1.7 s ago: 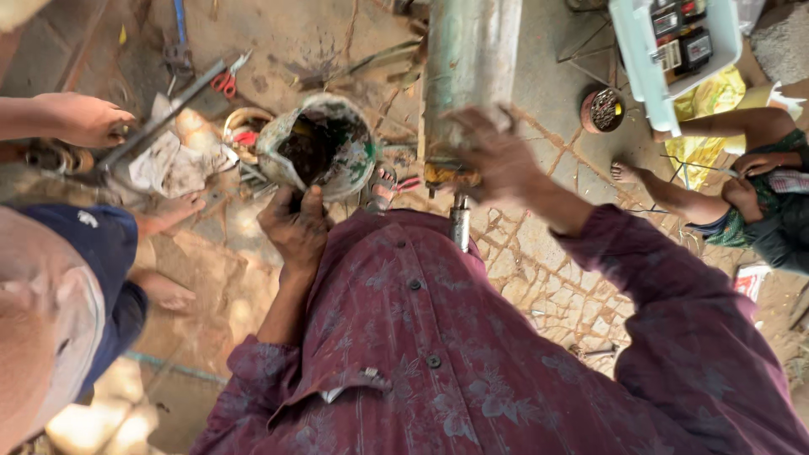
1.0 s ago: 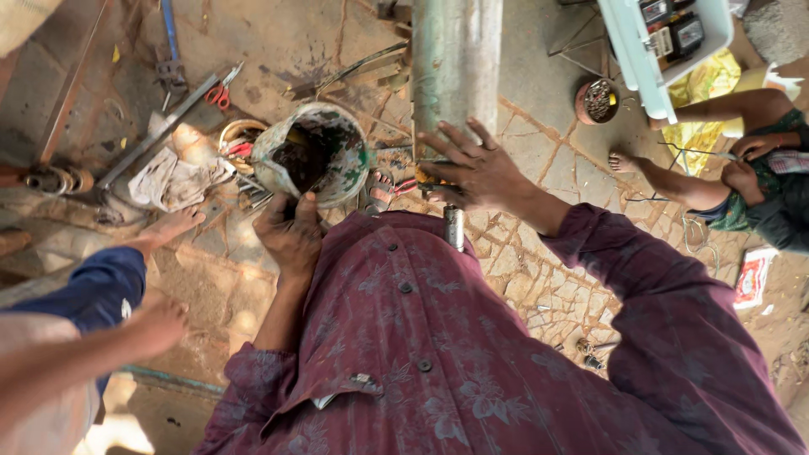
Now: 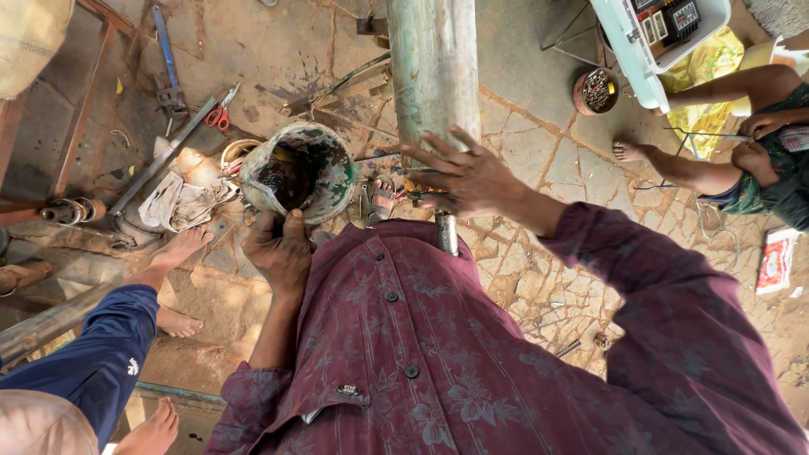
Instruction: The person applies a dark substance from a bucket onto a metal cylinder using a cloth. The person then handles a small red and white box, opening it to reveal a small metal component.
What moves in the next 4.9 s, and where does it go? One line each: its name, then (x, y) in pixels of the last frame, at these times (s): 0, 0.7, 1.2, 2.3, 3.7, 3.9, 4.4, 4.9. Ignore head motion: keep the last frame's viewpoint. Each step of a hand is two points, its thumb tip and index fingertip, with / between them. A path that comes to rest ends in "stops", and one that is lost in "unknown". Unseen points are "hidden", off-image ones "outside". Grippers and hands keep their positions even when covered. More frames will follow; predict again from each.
stained white and green plastic mug-like bucket: (300, 172) (302, 170) (298, 170) (300, 168) (277, 169) (302, 168) (370, 171) (379, 209)
left hand: (295, 208)/(292, 236) (301, 207)/(298, 230) (297, 208)/(294, 232) (295, 204)/(289, 231) (262, 191)/(267, 197) (288, 186)/(300, 194) (361, 191)/(368, 202) (361, 199)/(350, 204)
right hand: (423, 210)/(409, 180) (433, 211)/(430, 170) (420, 210)/(413, 180) (453, 205)/(431, 176) (472, 199)/(480, 183) (428, 216)/(484, 175) (415, 190)/(482, 174) (474, 204)/(485, 157)

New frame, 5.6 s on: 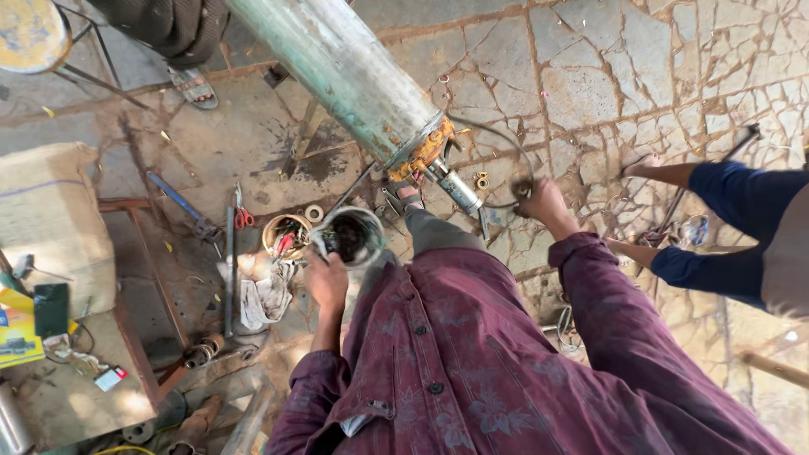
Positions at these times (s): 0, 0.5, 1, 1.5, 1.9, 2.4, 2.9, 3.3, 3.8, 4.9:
stained white and green plastic mug-like bucket: (349, 238) (418, 249) (464, 241) (470, 214) (445, 222) (317, 246) (316, 228) (330, 221) (340, 222) (336, 229)
large metal cylinder with rusty orange ends and cable: (331, 61) (326, 52) (333, 12) (326, 11) (329, 33) stops
left hand: (333, 256)/(316, 248) (396, 237)/(406, 197) (436, 217)/(433, 198) (438, 212)/(439, 172) (404, 235)/(395, 245) (327, 275)/(345, 278) (333, 259)/(344, 260) (335, 252)/(341, 249) (340, 255)/(348, 254) (342, 262)/(348, 259)
right hand: (512, 198)/(515, 183) (418, 183)/(467, 125) (449, 171)/(479, 137) (454, 128)/(444, 121) (471, 123)/(469, 113) (403, 257)/(394, 251) (378, 263)/(366, 254) (465, 130)/(462, 125) (455, 68)/(452, 58) (431, 89)/(415, 85)

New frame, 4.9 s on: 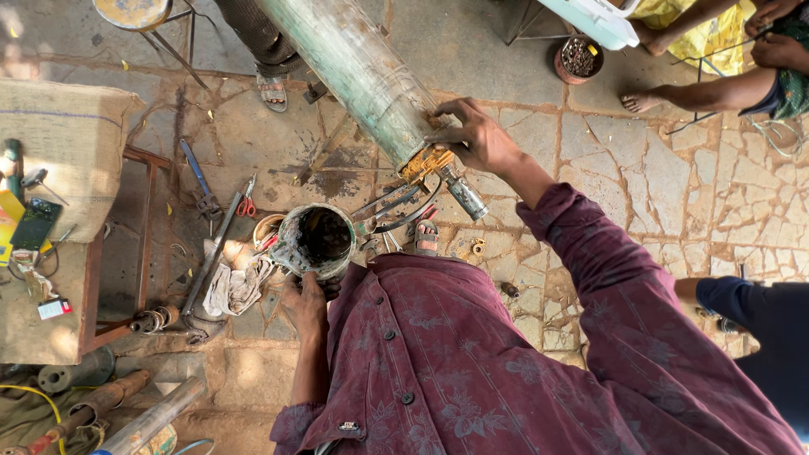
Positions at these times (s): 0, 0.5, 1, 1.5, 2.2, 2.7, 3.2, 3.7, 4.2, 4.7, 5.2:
stained white and green plastic mug-like bucket: (316, 240) (317, 245) (321, 247) (326, 215) (330, 235) (324, 234) (326, 236) (330, 236) (330, 239) stops
left hand: (310, 272)/(317, 272) (311, 276)/(321, 279) (313, 274)/(311, 276) (326, 265)/(300, 250) (308, 264)/(313, 272) (306, 264)/(308, 268) (306, 268)/(312, 274) (310, 266)/(309, 277) (309, 268)/(315, 271) stops
right hand: (440, 147)/(426, 139) (474, 150)/(434, 141) (443, 174)/(424, 143) (337, 248)/(341, 232) (434, 144)/(431, 128) (435, 168)/(435, 149) (418, 192)/(415, 163) (436, 178)/(427, 150) (445, 180)/(442, 141) (456, 158)/(457, 128) (442, 158)/(460, 118)

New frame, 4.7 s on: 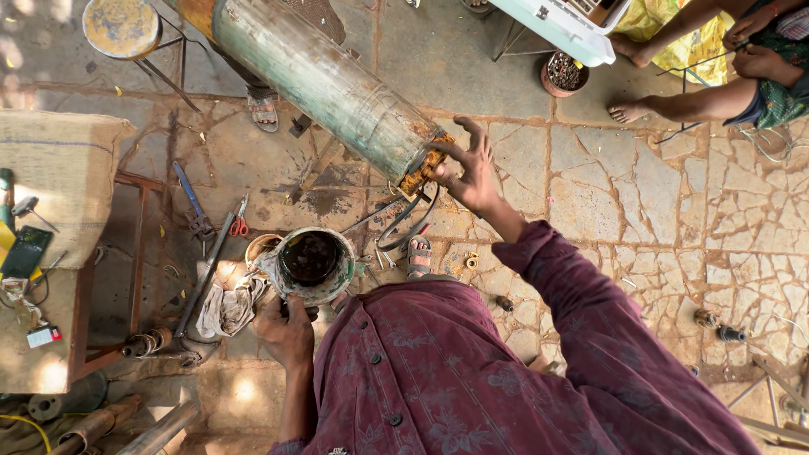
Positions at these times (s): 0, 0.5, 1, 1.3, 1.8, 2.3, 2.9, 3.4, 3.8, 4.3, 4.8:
stained white and green plastic mug-like bucket: (312, 263) (315, 265) (321, 262) (321, 261) (324, 260) (318, 263) (322, 234) (347, 238) (326, 254) (320, 265) (321, 267)
left hand: (292, 295)/(299, 300) (295, 294)/(301, 297) (301, 290)/(304, 299) (300, 289)/(307, 296) (303, 286)/(306, 295) (298, 289)/(305, 298) (314, 281)/(300, 265) (325, 276)/(320, 274) (303, 280)/(305, 286) (299, 294)/(306, 302) (301, 296)/(307, 306)
right hand: (433, 175)/(434, 146) (421, 176)/(435, 137) (433, 171)/(430, 148) (431, 182)/(426, 163) (423, 174)/(434, 143) (418, 187)/(420, 160) (344, 271)/(336, 257) (356, 271)/(353, 260) (431, 179)/(419, 154) (434, 176)/(424, 154) (448, 150)/(440, 131)

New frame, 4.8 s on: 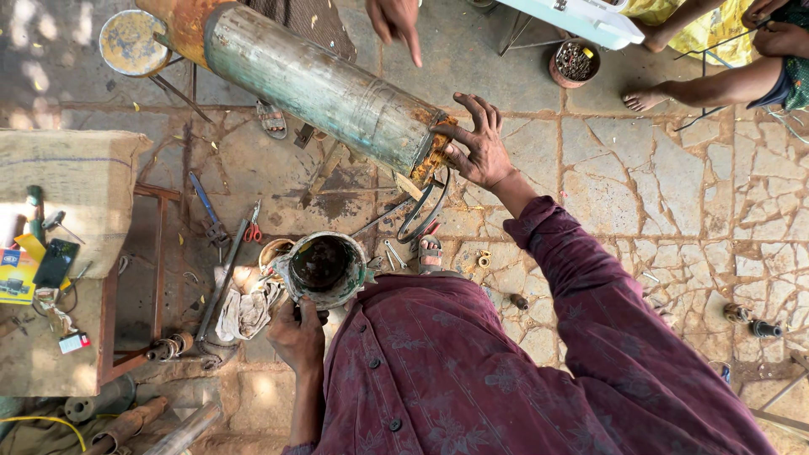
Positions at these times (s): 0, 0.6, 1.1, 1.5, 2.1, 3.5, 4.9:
stained white and green plastic mug-like bucket: (325, 268) (334, 268) (335, 269) (336, 270) (335, 267) (384, 285) (418, 189)
left hand: (306, 296)/(313, 306) (311, 295)/(318, 309) (312, 296)/(319, 304) (313, 297)/(316, 301) (315, 295)/(321, 304) (385, 309)/(379, 309) (241, 317)/(249, 321)
right hand: (443, 150)/(436, 131) (468, 112)/(460, 95) (466, 135)/(446, 124) (468, 128)/(449, 121) (471, 118)/(469, 105) (418, 282)/(428, 280) (381, 252)/(388, 242)

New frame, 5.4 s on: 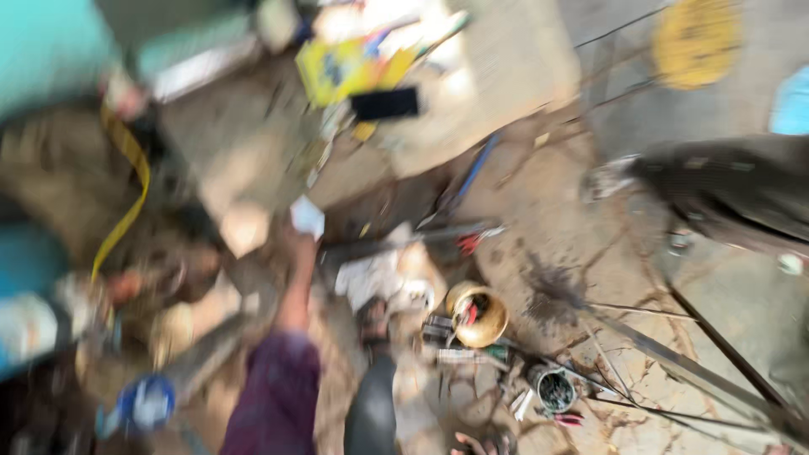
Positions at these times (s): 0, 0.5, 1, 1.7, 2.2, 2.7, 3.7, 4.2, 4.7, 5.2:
small red and white box: (307, 217) (406, 293) hidden hidden outside outside outside outside outside outside
left hand: (299, 220)/(284, 193) (398, 359)/(407, 361) (474, 404)/(468, 394) (484, 394)/(479, 389) (594, 436)/(582, 431) outside outside outside outside outside
right hand: (475, 363)/(475, 357) (467, 362)/(474, 352) (401, 274)/(399, 255) (496, 433)/(502, 410) outside outside outside outside outside outside

